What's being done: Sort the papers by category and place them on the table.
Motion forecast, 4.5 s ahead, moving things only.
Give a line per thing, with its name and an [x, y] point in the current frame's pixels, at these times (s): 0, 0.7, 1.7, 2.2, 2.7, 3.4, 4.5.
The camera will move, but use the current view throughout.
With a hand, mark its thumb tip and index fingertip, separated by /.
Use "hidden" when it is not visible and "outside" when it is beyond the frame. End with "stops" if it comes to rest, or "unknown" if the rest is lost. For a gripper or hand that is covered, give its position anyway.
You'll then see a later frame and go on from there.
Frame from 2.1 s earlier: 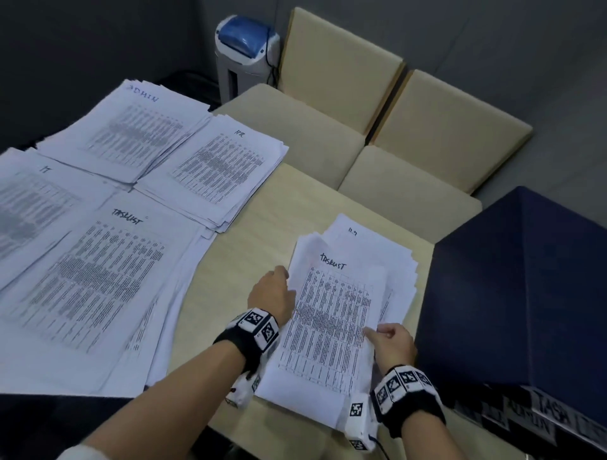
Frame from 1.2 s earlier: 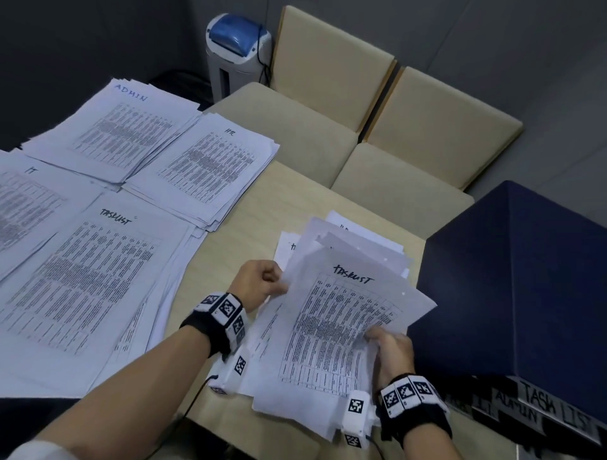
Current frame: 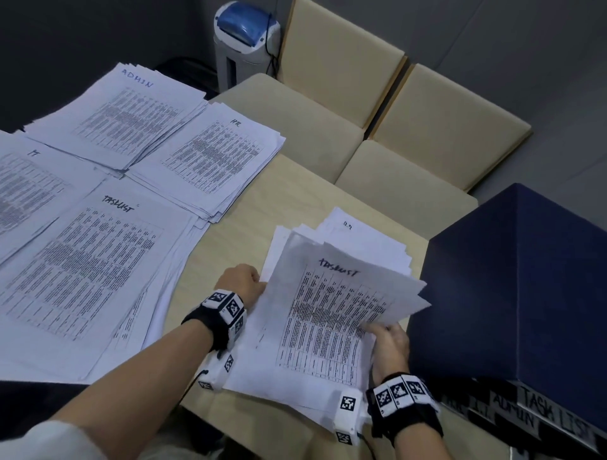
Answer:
batch of sheets headed TASKLIST: [327, 322] [324, 335] [323, 335] [327, 322] [326, 327] [362, 233] [97, 279]
left hand: [264, 283]/[255, 287] [268, 282]/[272, 280] [261, 281]/[274, 279] [265, 282]/[266, 284] [256, 285]/[278, 280] [305, 233]/[295, 223] [34, 283]/[5, 268]
right hand: [361, 324]/[369, 319] [364, 327]/[366, 314] [368, 294]/[372, 294] [376, 317]/[373, 316] [382, 305]/[377, 306] [373, 260]/[378, 256] [231, 285]/[233, 282]

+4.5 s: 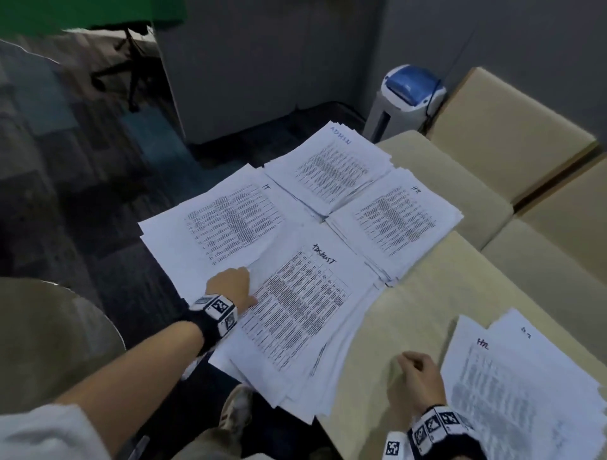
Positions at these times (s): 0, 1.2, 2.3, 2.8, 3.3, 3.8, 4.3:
batch of sheets headed HR: [498, 408] [521, 451] outside [516, 438] [519, 441] [515, 429] [503, 443]
left hand: [257, 298]/[240, 279] [472, 394]/[463, 390] [449, 380]/[439, 376] [470, 379]/[462, 368] [475, 385]/[455, 364] [469, 346]/[470, 350] [454, 376]/[480, 375]
right hand: [404, 359]/[404, 356] outside outside outside outside outside outside

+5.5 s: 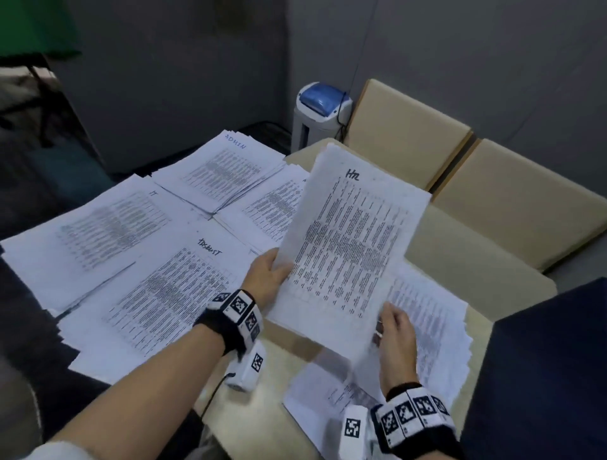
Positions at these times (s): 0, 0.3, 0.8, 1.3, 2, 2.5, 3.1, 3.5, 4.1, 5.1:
batch of sheets headed HR: [346, 248] [287, 197] [287, 207] stops
batch of sheets headed IT: [422, 327] [422, 327] [422, 327] [422, 327] [397, 329] [399, 357] [374, 394] [387, 379] [378, 403] [375, 378]
left hand: [295, 263]/[297, 257] [246, 202]/[242, 197] [248, 191]/[241, 175] [321, 293]/[318, 295] [347, 334]/[342, 339] [324, 348]/[340, 349] [327, 342]/[316, 344] [307, 326]/[319, 324] [321, 343]/[310, 340] [312, 324]/[316, 333]
right hand: [382, 305]/[374, 307] [290, 331]/[295, 332] [294, 327]/[297, 331] [417, 391]/[440, 402] [418, 421]/[430, 413] [428, 397]/[434, 383] [411, 433]/[411, 423] [415, 418]/[423, 401] [418, 426]/[428, 420] [412, 409]/[422, 403]

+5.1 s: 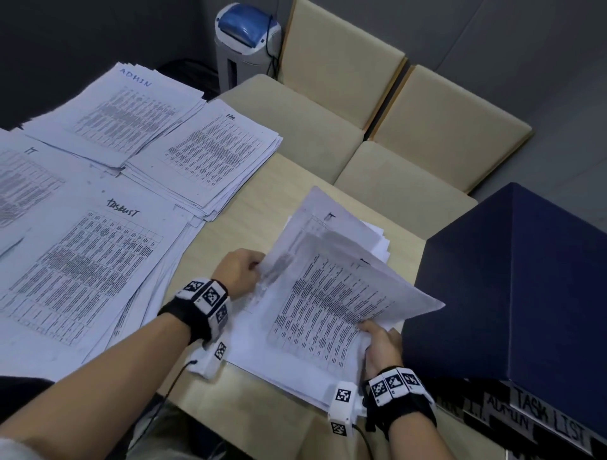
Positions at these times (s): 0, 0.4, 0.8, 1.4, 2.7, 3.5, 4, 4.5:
batch of sheets headed IT: [322, 308] [331, 322] [333, 315] [321, 310] [319, 311] [316, 204] [137, 201] outside
left hand: [253, 271]/[257, 278] [252, 282]/[257, 274] [249, 270]/[242, 278] [257, 270]/[244, 271] [257, 295]/[278, 280] [257, 238]/[261, 232] [50, 229]/[55, 236] outside
right hand: [356, 327]/[365, 320] [364, 335]/[376, 327] [362, 332]/[371, 323] [356, 328]/[360, 315] [358, 321]/[366, 305] [339, 249]/[337, 244] [207, 267]/[203, 274] [182, 301]/[179, 299]

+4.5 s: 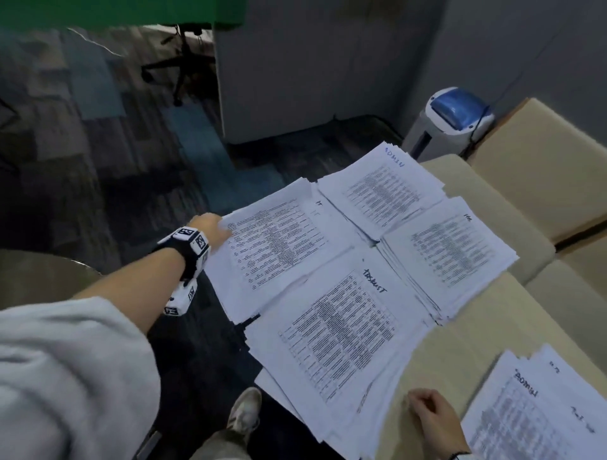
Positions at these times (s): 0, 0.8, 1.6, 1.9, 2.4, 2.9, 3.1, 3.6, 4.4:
batch of sheets headed IT: [273, 242] [301, 245] stops
batch of sheets headed ADMIN: [512, 432] [512, 432] outside outside outside outside outside outside outside
left hand: [229, 233]/[225, 233] [479, 351]/[466, 348] [485, 424]/[492, 421] [487, 436]/[482, 432] [487, 427]/[499, 438] [491, 449]/[475, 420] [484, 444]/[467, 420] [468, 417]/[492, 426] [579, 441]/[569, 423]
right hand: [408, 402]/[409, 401] outside outside outside outside outside outside outside outside

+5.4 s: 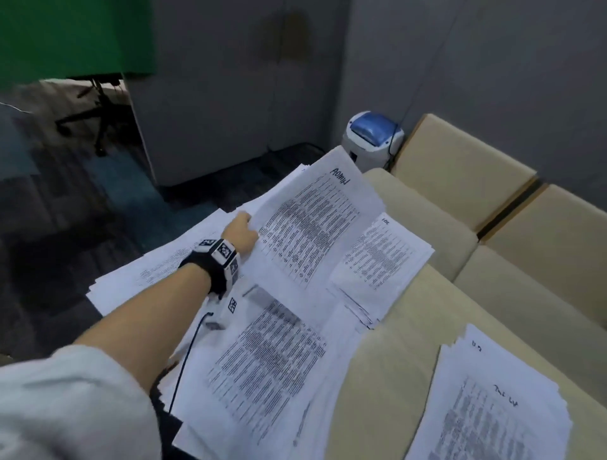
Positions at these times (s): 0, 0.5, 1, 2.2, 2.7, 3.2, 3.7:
batch of sheets headed ADMIN: [355, 254] [301, 211] stops
batch of sheets headed Task List: [488, 432] [488, 432] [488, 432] outside outside outside outside

